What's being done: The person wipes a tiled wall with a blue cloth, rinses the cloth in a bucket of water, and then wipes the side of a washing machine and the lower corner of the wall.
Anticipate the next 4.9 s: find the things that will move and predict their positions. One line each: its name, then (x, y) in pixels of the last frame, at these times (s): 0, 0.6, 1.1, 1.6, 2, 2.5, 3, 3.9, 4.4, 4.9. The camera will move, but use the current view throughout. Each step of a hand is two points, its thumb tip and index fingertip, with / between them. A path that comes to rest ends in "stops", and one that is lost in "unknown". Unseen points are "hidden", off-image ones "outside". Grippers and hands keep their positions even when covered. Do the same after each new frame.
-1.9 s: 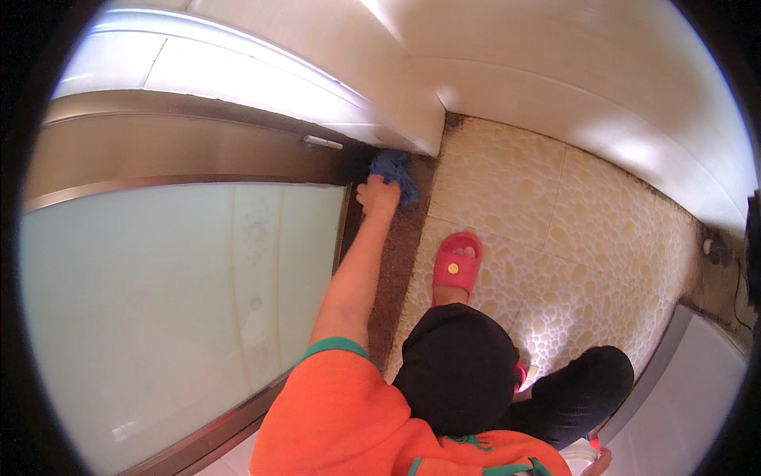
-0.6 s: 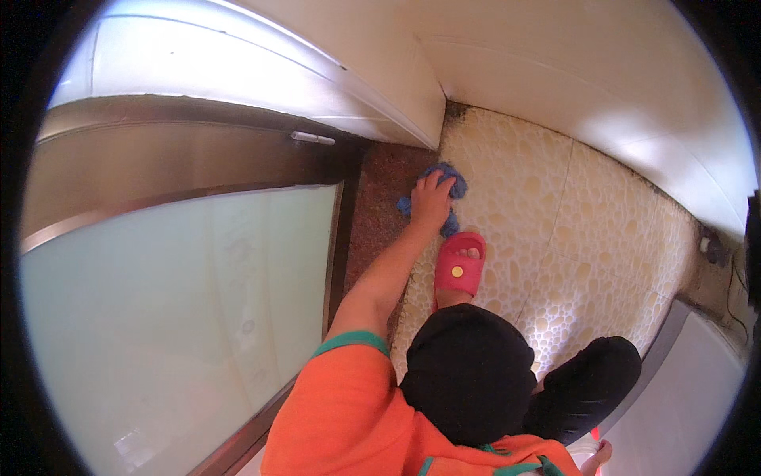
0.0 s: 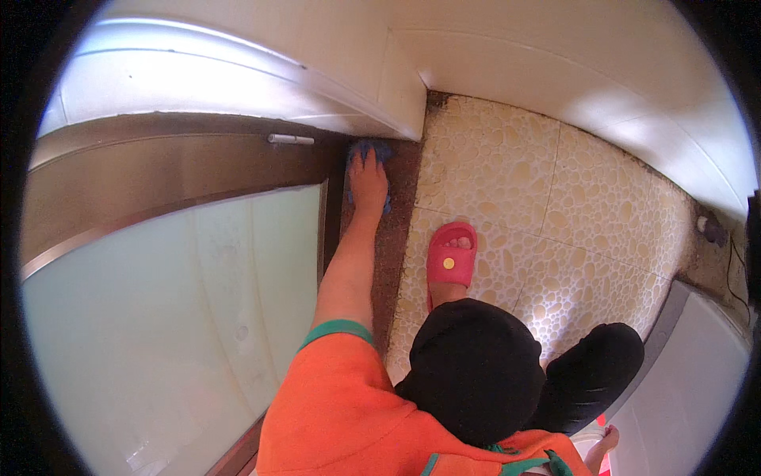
blue cloth: (370, 159) (486, 124) (473, 162) (465, 161) (460, 162) (462, 165) (456, 165) (464, 162) stops
left hand: (384, 169)/(377, 152) (487, 133)/(480, 121) (468, 119)/(457, 119) (458, 109)/(448, 92) (449, 133)/(440, 118) (454, 117)/(447, 107) (465, 134)/(446, 114) (471, 119)/(454, 101) (475, 124)/(464, 102) (455, 114)/(448, 106)

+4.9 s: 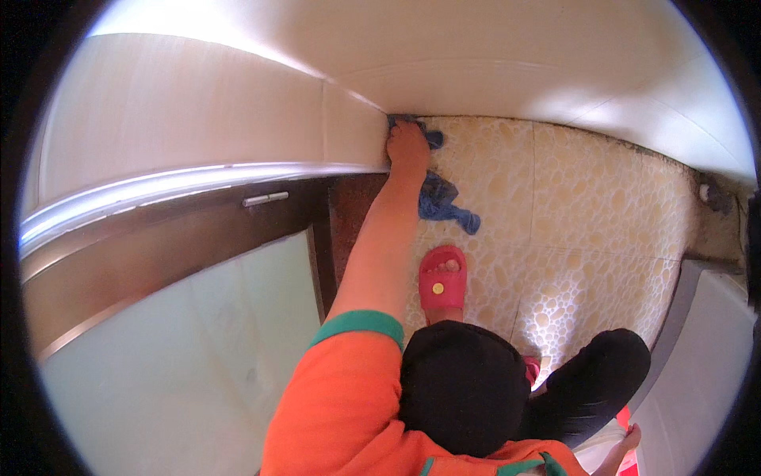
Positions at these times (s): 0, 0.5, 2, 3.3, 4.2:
blue cloth: (434, 188) (432, 207) (470, 177) (464, 186) (619, 160)
left hand: (414, 139)/(406, 132) (415, 185)/(402, 167) (491, 184)/(487, 157) (477, 131)/(459, 121) (656, 174)/(654, 169)
right hand: (637, 425)/(636, 422) (637, 421)/(636, 418) (634, 429)/(632, 427) (628, 414)/(626, 409) (620, 430)/(614, 427)

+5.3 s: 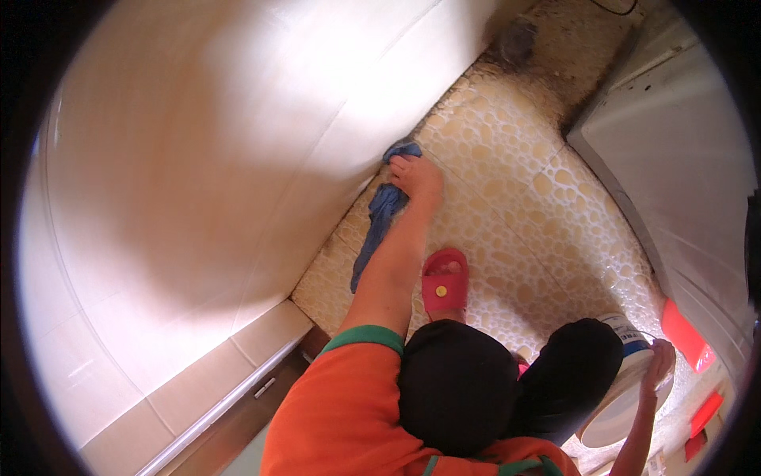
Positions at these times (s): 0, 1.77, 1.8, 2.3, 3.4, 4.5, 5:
blue cloth: (385, 205) (436, 109) (439, 104) (452, 90) (463, 83) (460, 207) (673, 312)
left hand: (419, 161)/(403, 159) (485, 91)/(483, 75) (489, 85)/(486, 70) (482, 93)/(479, 76) (490, 83)/(492, 66) (515, 188)/(520, 177) (684, 318)/(691, 302)
right hand: (661, 349)/(657, 346) (659, 353)/(655, 352) (659, 353)/(655, 353) (658, 355)/(653, 355) (659, 355)/(654, 354) (654, 346)/(658, 336) (632, 356)/(651, 309)

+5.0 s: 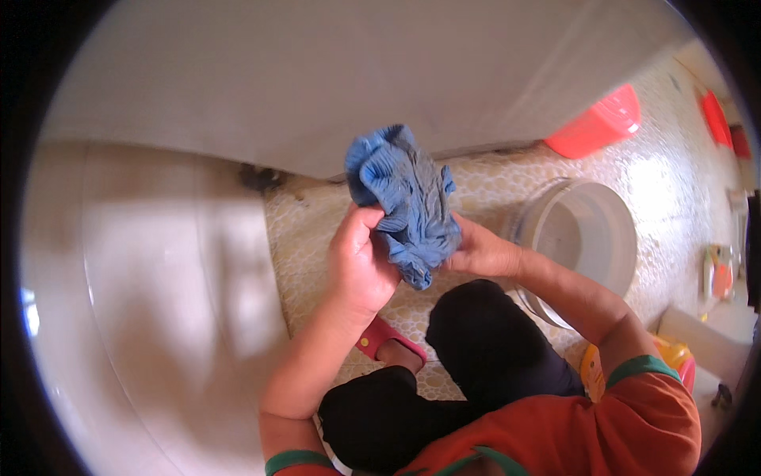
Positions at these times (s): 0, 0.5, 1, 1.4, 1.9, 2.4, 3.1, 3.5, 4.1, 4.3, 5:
blue cloth: (404, 202) (627, 251) (557, 254) (539, 243) (575, 240) (551, 251) (184, 201) (283, 297) (281, 211) (295, 212) (326, 200)
left hand: (378, 208)/(393, 180) (601, 250)/(604, 239) (555, 235)/(543, 223) (540, 212)/(529, 217) (564, 219)/(563, 224) (556, 223)/(533, 212) (189, 210)/(180, 203) (277, 293)/(277, 290) (295, 221)/(286, 221) (309, 215)/(289, 206) (340, 200)/(338, 185)
right hand: (435, 260)/(420, 214) (656, 260)/(647, 220) (516, 256)/(516, 243) (537, 234)/(534, 234) (580, 222)/(568, 224) (572, 218)/(567, 221) (518, 206)/(522, 209) (523, 203)/(526, 206) (544, 208)/(546, 209) (550, 206)/(553, 208) (551, 206)/(553, 206)

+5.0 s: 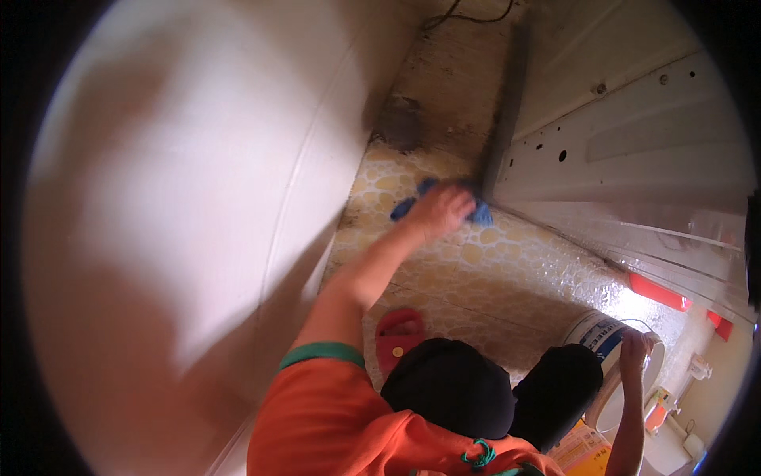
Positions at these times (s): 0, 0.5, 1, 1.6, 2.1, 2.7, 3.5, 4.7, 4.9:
blue cloth: (442, 200) (445, 180) (450, 121) (437, 183) (447, 119) (421, 66) (439, 220) (457, 79) (420, 60)
left hand: (459, 212)/(469, 196) (462, 200)/(467, 185) (475, 147)/(481, 130) (460, 214)/(463, 202) (480, 144)/(481, 131) (450, 76)/(435, 59) (442, 235)/(449, 221) (482, 90)/(482, 86) (444, 71)/(441, 54)
right hand: (628, 335)/(628, 335) (628, 333)/(627, 333) (530, 285)/(527, 279) (489, 265)/(499, 236) (468, 269)/(484, 228) (462, 275)/(479, 230) (464, 270)/(479, 226) (462, 276)/(478, 228) (465, 277)/(483, 228)

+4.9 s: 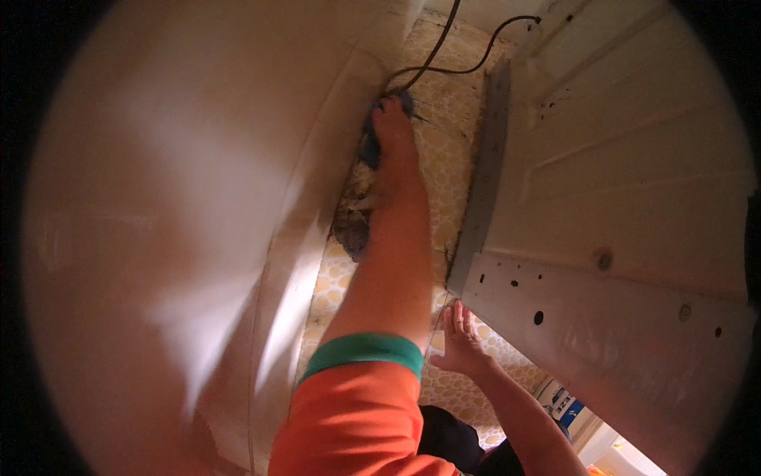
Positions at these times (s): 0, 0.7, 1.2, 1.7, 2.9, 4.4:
blue cloth: (383, 123) (396, 185) (390, 68) (391, 127) (415, 107) (399, 163)
left hand: (409, 135)/(407, 114) (441, 183)/(437, 171) (417, 97)/(416, 91) (423, 144)/(417, 137) (422, 120)/(423, 115) (430, 192)/(420, 174)

